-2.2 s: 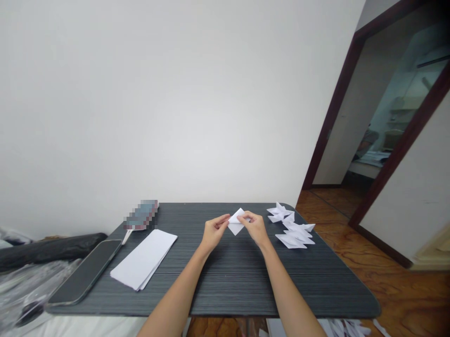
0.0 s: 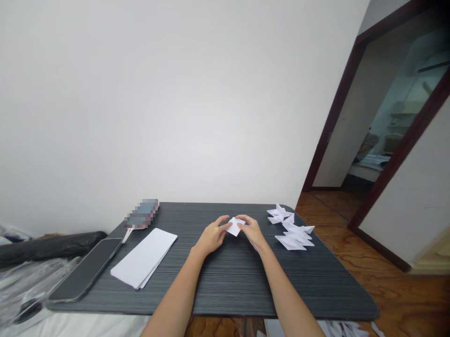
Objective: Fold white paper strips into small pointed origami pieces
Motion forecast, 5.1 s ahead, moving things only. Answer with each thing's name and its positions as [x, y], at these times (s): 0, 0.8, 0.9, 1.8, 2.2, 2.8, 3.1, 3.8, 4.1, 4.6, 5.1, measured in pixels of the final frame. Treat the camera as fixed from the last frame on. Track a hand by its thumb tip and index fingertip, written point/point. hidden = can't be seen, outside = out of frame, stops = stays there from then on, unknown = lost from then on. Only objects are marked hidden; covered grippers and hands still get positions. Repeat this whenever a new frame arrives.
folded white origami paper: [235, 227] [233, 228] [233, 228] [233, 233] [233, 235] [234, 234] [232, 234] [228, 228] [229, 228] [230, 229] [228, 241]
left hand: [225, 231]/[233, 224] [226, 224]/[226, 233] [223, 220]/[225, 230] [226, 227]/[227, 235] [226, 229]/[226, 237] [227, 229]/[229, 234] [227, 227]/[228, 235] [223, 221]/[226, 220] [224, 222]/[224, 221] [225, 223]/[225, 223] [227, 233]/[228, 230]
right hand: [238, 224]/[236, 218] [234, 225]/[230, 229] [235, 224]/[229, 225] [235, 228]/[232, 231] [235, 229]/[232, 233] [232, 228]/[230, 229] [231, 226]/[229, 229] [231, 226]/[229, 223] [230, 227]/[229, 223] [230, 228]/[230, 226] unknown

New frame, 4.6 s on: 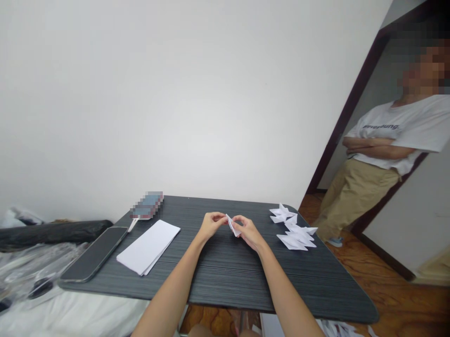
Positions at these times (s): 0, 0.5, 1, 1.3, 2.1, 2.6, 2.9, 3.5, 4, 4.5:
folded white origami paper: [232, 225] [230, 236] [231, 232] [232, 230] [229, 227] [229, 228] [229, 229] [231, 231] [228, 230] [226, 228]
left hand: [228, 219]/[228, 219] [229, 228]/[231, 225] [231, 238]/[234, 229] [230, 233]/[233, 227] [228, 229]/[231, 231] [228, 230]/[227, 234] [222, 226]/[221, 228] [229, 232]/[228, 231] [226, 227]/[224, 229] [217, 225]/[219, 224]

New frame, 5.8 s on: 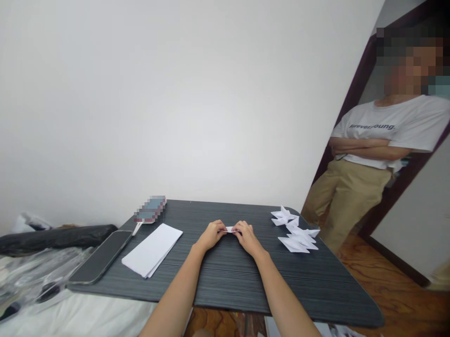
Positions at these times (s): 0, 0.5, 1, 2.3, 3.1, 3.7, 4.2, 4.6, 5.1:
folded white origami paper: [230, 229] [229, 226] [230, 227] [230, 222] [231, 219] [231, 226] [230, 227] [230, 229] [232, 221]
left hand: [226, 231]/[227, 233] [220, 227]/[224, 223] [224, 230]/[232, 231] [220, 225]/[221, 222] [222, 218]/[226, 220] [224, 223]/[224, 222] [220, 225]/[223, 223] [221, 225]/[225, 223] [222, 221]/[224, 219]
right hand: [235, 231]/[232, 233] [237, 229]/[233, 223] [237, 230]/[231, 230] [236, 226]/[235, 225] [237, 224]/[238, 223] [238, 227]/[236, 225] [242, 223]/[239, 219] [240, 224]/[238, 223] [243, 223]/[240, 220]

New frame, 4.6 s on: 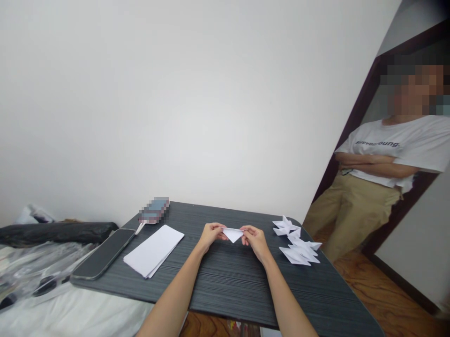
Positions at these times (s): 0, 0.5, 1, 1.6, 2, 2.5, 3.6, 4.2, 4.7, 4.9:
folded white origami paper: [233, 234] [235, 226] [233, 225] [233, 231] [233, 232] [232, 233] [232, 232] [235, 230] [234, 233] [233, 233]
left hand: [224, 230]/[227, 228] [225, 225]/[227, 224] [226, 225]/[228, 224] [223, 231]/[223, 233] [223, 236]/[224, 239] [227, 240]/[226, 241] [224, 236]/[226, 239] [236, 235]/[234, 240] [233, 234]/[227, 235] [232, 233]/[226, 234]
right hand: [242, 230]/[241, 229] [246, 229]/[243, 226] [246, 227]/[245, 225] [244, 233]/[242, 234] [244, 238]/[239, 239] [239, 240]/[236, 241] [240, 245]/[237, 239] [240, 238]/[238, 238] [239, 236]/[237, 235] [237, 236]/[236, 233]

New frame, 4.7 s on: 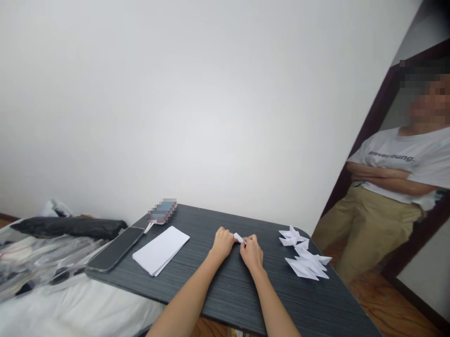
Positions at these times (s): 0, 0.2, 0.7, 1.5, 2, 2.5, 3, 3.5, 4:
left hand: [238, 240]/[232, 241] [237, 239]/[231, 240] [239, 240]/[237, 241] [240, 236]/[238, 239] [241, 235]/[243, 235] [233, 228]/[236, 229] [240, 234]/[237, 227] [239, 233]/[239, 230] [241, 235]/[242, 233]
right hand: [244, 242]/[242, 241] [242, 242]/[242, 240] [242, 241]/[241, 239] [248, 233]/[247, 238] [247, 236]/[243, 238] [244, 235]/[240, 228] [242, 235]/[239, 230] [248, 234]/[243, 232] [246, 235]/[243, 234]

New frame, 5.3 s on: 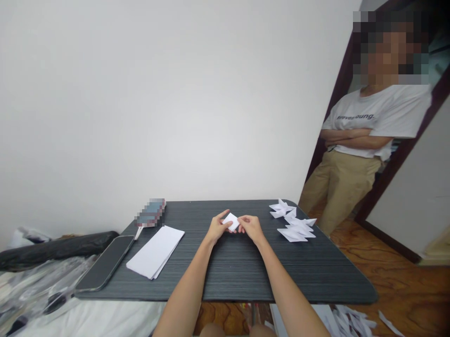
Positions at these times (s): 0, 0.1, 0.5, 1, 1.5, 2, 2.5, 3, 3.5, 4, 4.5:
left hand: [234, 223]/[230, 210] [234, 223]/[230, 210] [230, 220]/[233, 217] [230, 220]/[232, 216] [230, 220]/[232, 219] [231, 221]/[232, 216] [227, 219]/[230, 215] [230, 221]/[227, 212] [227, 220]/[226, 215] [231, 221]/[232, 224] [227, 220]/[232, 219]

